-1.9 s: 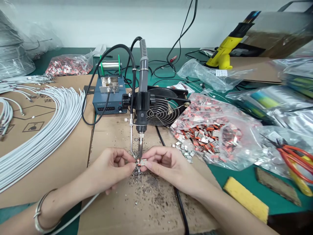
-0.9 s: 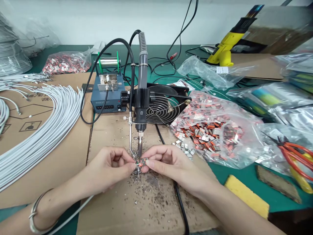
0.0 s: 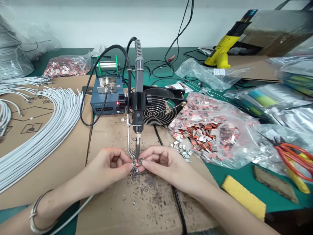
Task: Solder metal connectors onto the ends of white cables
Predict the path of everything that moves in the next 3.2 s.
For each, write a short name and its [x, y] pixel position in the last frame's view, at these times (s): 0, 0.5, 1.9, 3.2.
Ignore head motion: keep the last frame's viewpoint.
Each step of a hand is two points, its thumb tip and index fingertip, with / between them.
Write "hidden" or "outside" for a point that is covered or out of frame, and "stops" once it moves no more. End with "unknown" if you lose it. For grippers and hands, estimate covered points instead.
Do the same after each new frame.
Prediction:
white cable: [84, 205] [85, 203] [74, 215] [116, 173]
left hand: [136, 165]/[130, 170] [137, 165]/[131, 170] [132, 165]/[130, 168] [132, 167]/[136, 166]

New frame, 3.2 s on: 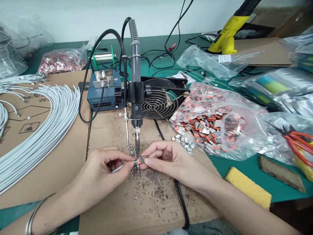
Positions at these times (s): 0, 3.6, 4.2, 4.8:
white cable: [116, 170] outside outside outside
left hand: [132, 163]/[136, 162] outside outside outside
right hand: [141, 162]/[140, 160] outside outside outside

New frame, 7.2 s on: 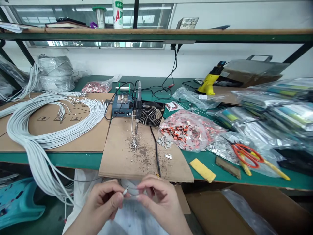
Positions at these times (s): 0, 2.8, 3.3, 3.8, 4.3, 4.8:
white cable: [125, 192] hidden hidden [98, 157] [111, 152] [112, 151]
yellow sponge: [202, 170] [236, 165] [238, 169] stops
right hand: [136, 193]/[136, 189] [249, 169]/[247, 164] [181, 131]/[184, 132] [183, 130]/[181, 129] [139, 139]/[138, 139] [139, 138]/[140, 138]

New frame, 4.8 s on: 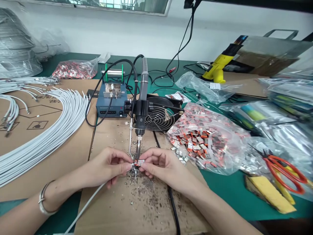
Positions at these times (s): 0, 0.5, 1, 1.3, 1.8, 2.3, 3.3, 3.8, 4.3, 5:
white cable: [91, 199] [92, 198] [96, 193] [97, 193] [90, 198] [89, 200] [90, 198] [88, 201] [89, 200] [87, 203]

